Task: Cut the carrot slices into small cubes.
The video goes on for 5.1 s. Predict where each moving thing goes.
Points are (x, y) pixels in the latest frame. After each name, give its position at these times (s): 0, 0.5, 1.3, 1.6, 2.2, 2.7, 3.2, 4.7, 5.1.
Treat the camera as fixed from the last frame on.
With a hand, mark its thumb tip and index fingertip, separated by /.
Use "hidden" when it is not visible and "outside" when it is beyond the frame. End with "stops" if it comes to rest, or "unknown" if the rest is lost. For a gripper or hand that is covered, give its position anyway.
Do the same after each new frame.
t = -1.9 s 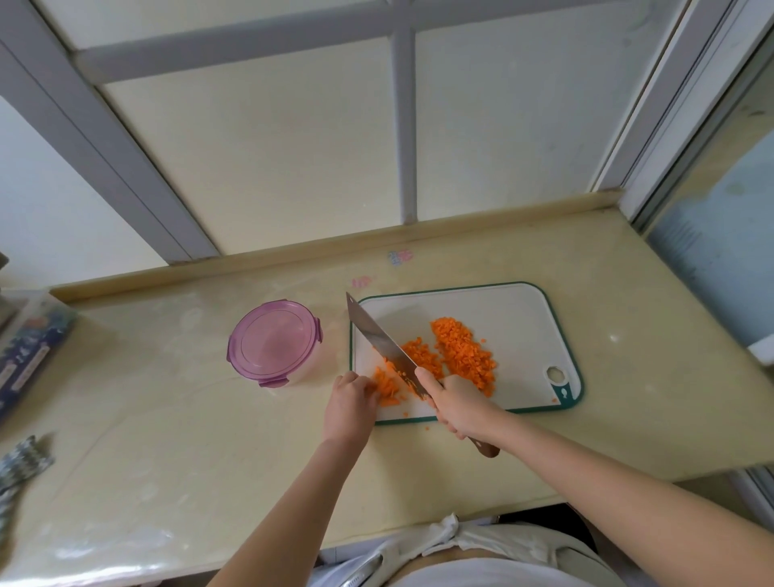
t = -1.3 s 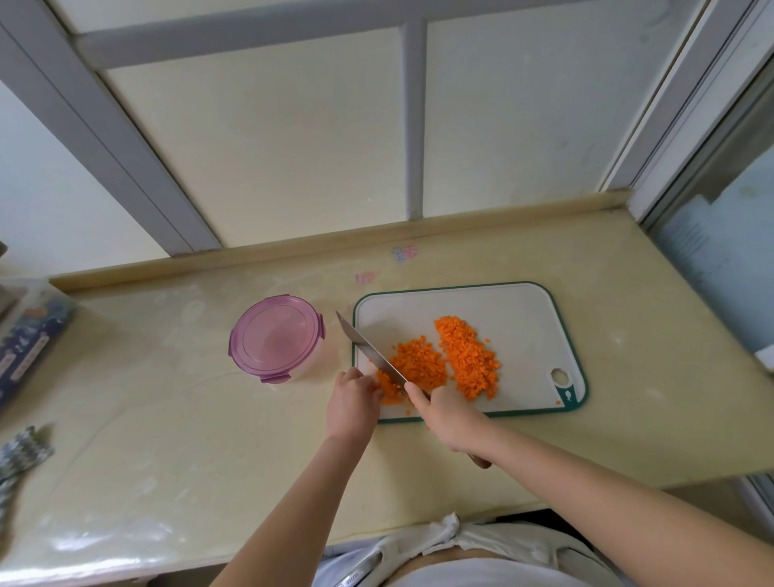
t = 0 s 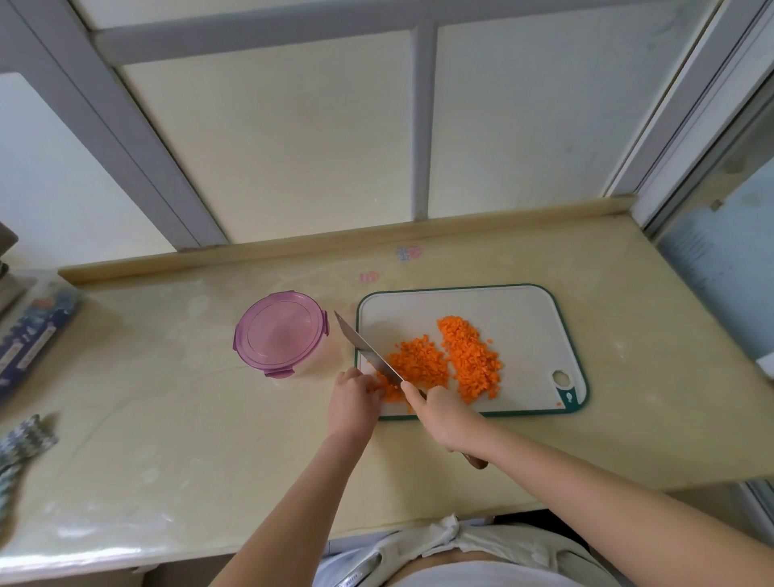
cleaver with wooden handle: (386, 369) (390, 362) (385, 370) (379, 370) (397, 354) (394, 367) (389, 362) (387, 357) (385, 366)
chopped carrot pieces: (405, 372) (409, 364) (409, 366) (409, 369) (418, 357) (415, 362) stops
right hand: (403, 381)/(428, 420) (407, 372)/(428, 415) (404, 380)/(427, 421) (397, 386)/(424, 426) (414, 363)/(430, 402) (413, 377)/(432, 417) (408, 378)/(433, 418) (407, 373)/(427, 416) (402, 382)/(428, 424)

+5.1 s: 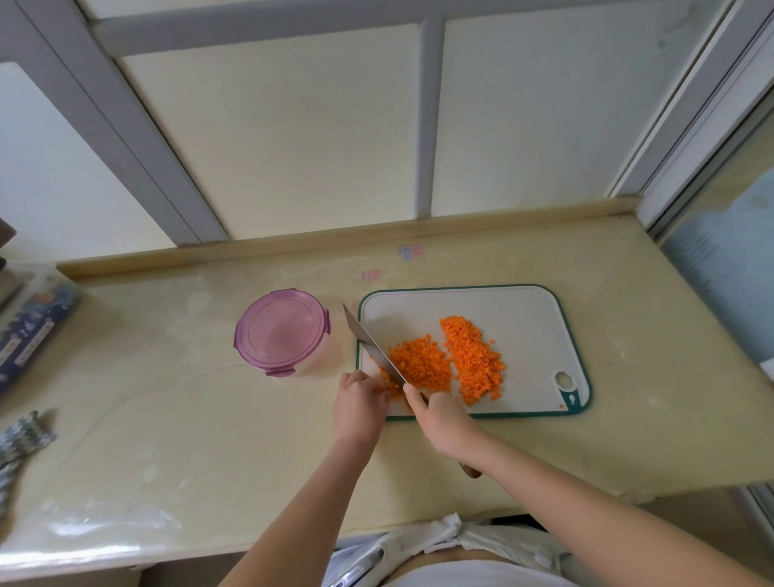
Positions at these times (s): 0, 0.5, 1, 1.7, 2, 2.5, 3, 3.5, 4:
cleaver with wooden handle: (387, 366) (397, 354) (390, 368) (391, 355) (387, 363) (392, 354) (458, 324) (428, 346) (405, 350)
chopped carrot pieces: (416, 364) (423, 361) (417, 362) (419, 362) (417, 362) (423, 355) (446, 359) (426, 357) (432, 351)
left hand: (383, 388)/(387, 390) (385, 389)/(382, 393) (380, 392)/(384, 392) (381, 394)/(386, 389) (382, 391)/(387, 389) (382, 390)/(385, 386) (432, 366)/(434, 357) (406, 374)/(402, 347) (402, 380)/(395, 351)
right hand: (405, 383)/(431, 425) (415, 370)/(431, 414) (407, 386)/(430, 429) (408, 371)/(419, 417) (403, 377)/(419, 422) (414, 366)/(426, 410) (470, 347)/(473, 389) (443, 367)/(452, 413) (419, 371)/(437, 415)

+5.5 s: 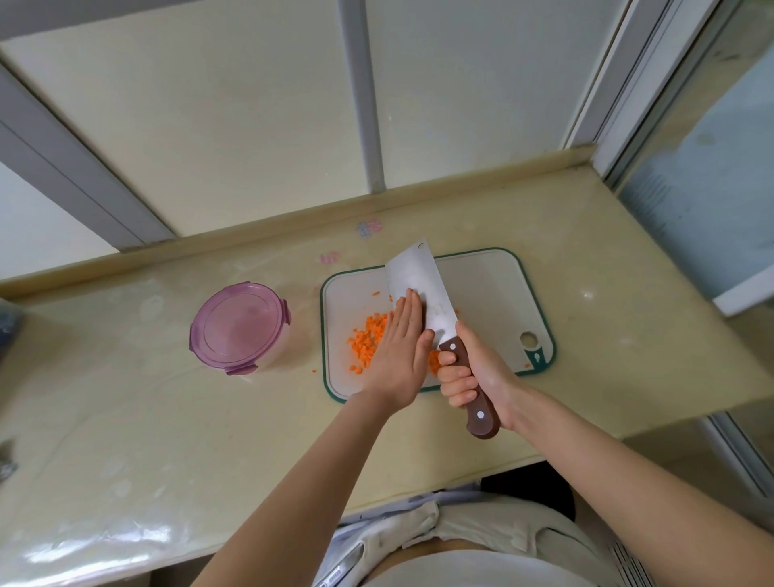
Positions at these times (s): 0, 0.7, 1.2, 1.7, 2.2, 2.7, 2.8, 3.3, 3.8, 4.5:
cleaver with wooden handle: (434, 305) (431, 312) (424, 309) (396, 338) (432, 364) (428, 364) (429, 363) (435, 360) (448, 354) (451, 348)
left hand: (428, 331)/(416, 295) (408, 330)/(389, 299) (371, 291)/(370, 269) (436, 363)/(443, 332) (435, 352)/(439, 317) (423, 350)/(423, 309) (433, 353)/(431, 312) (418, 359)/(420, 320) (382, 328)/(365, 302) (439, 360)/(435, 322)
right hand: (452, 322)/(453, 361) (456, 323)/(459, 364) (441, 328)/(468, 367) (426, 372)/(455, 361) (435, 386)/(468, 375) (438, 389)/(468, 373) (438, 387)/(468, 372) (448, 385)/(481, 375) (468, 388)/(510, 382) (472, 399)/(512, 390)

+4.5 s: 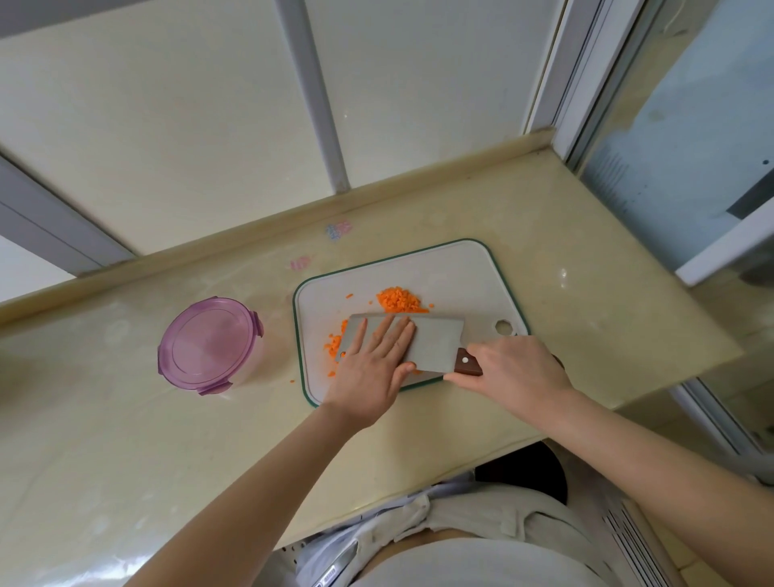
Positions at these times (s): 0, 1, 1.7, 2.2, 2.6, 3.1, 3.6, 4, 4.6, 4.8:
cleaver with wooden handle: (426, 345) (434, 338) (444, 342) (436, 345) (407, 322) (437, 321) (432, 318) (435, 316) (441, 315) (435, 325)
left hand: (413, 358)/(408, 320) (409, 350)/(401, 311) (374, 335)/(354, 307) (374, 326)/(356, 299) (452, 351)/(448, 308) (358, 308)/(339, 285) (396, 307)/(378, 275) (359, 314)/(336, 291) (388, 304)/(386, 270) (360, 314)/(349, 293)
right hand: (450, 393)/(488, 380) (465, 387)/(505, 379) (472, 389)/(513, 385) (465, 392)/(504, 386) (454, 381)/(484, 363) (469, 371)/(502, 360) (461, 371)/(493, 360) (467, 368)/(499, 357) (453, 346)/(487, 346) (457, 366)/(493, 364)

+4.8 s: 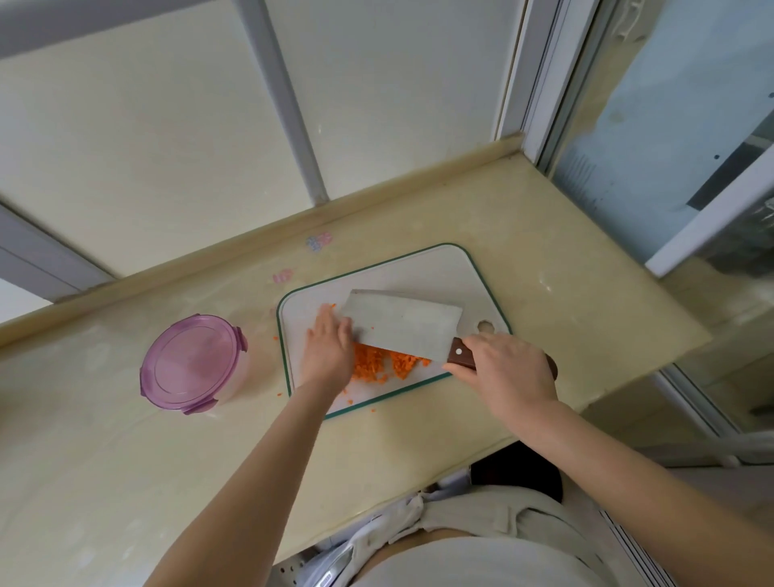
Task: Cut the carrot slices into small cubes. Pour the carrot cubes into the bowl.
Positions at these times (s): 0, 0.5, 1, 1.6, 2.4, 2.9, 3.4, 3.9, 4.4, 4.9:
cleaver with wooden handle: (417, 329) (422, 338) (428, 342) (419, 339) (426, 312) (414, 299) (416, 305) (434, 296) (434, 292) (489, 271)
chopped carrot pieces: (366, 363) (366, 363) (366, 363) (366, 363) (366, 363) (366, 363) (366, 363) (359, 336) (338, 350) (340, 349)
left hand: (345, 323)/(333, 303) (357, 322)/(340, 295) (351, 298)/(318, 289) (311, 313)/(296, 307) (317, 309)/(321, 297) (397, 298)/(344, 279) (410, 307)/(366, 287) (362, 328)/(356, 319) (399, 318)/(377, 311) (388, 337)/(387, 313)
right hand: (441, 368)/(476, 364) (454, 393)/(485, 380) (460, 397)/(490, 385) (455, 394)/(485, 381) (441, 334)/(459, 364) (440, 320)/(446, 353) (444, 331)/(452, 365) (460, 315)/(461, 350) (458, 312)/(456, 347) (507, 307)/(506, 325)

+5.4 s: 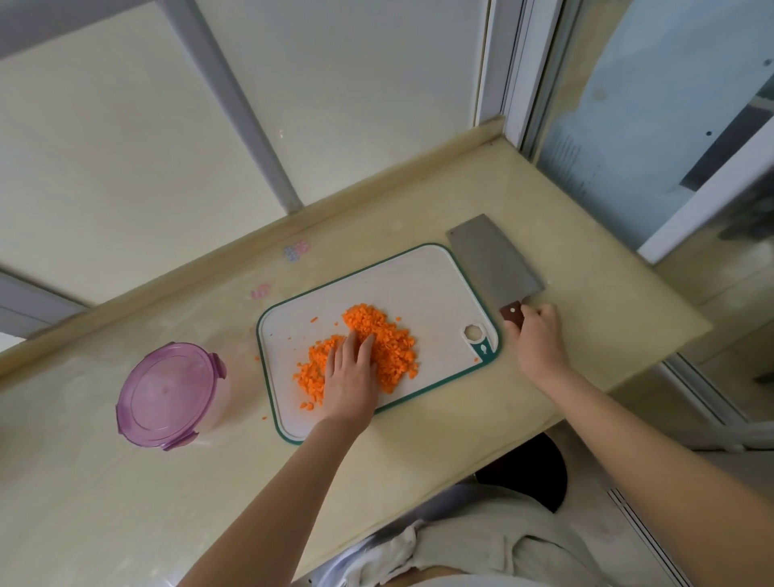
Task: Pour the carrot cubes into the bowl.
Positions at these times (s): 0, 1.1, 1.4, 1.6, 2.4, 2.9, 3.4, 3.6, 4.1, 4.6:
chopped carrot pieces: (318, 368) (338, 363) stops
round purple clip lid: (168, 395) (168, 395) (174, 391) (182, 393) (200, 407) (212, 405) (212, 419) (210, 420) (210, 421) (219, 414)
clear round bowl: (178, 398) (178, 398) (182, 396) (189, 398) (206, 411) (217, 410) (215, 423) (213, 424) (209, 429) (198, 442)
left hand: (367, 357)/(366, 325) (112, 408)/(118, 413) (109, 403)/(130, 416) (129, 394)/(133, 411) (149, 442)/(163, 462) (171, 362)/(180, 392) (169, 396)/(160, 431) (164, 400)/(153, 436) (148, 422)/(173, 417) (127, 426)/(154, 413)
right hand: (512, 323)/(519, 323) (233, 361)/(250, 375) (210, 339)/(217, 371) (213, 335)/(233, 369) (220, 346)/(244, 369) (250, 390)/(264, 403) (246, 382)/(264, 398) (243, 383)/(263, 393) (245, 382)/(247, 375) (249, 374)/(253, 375)

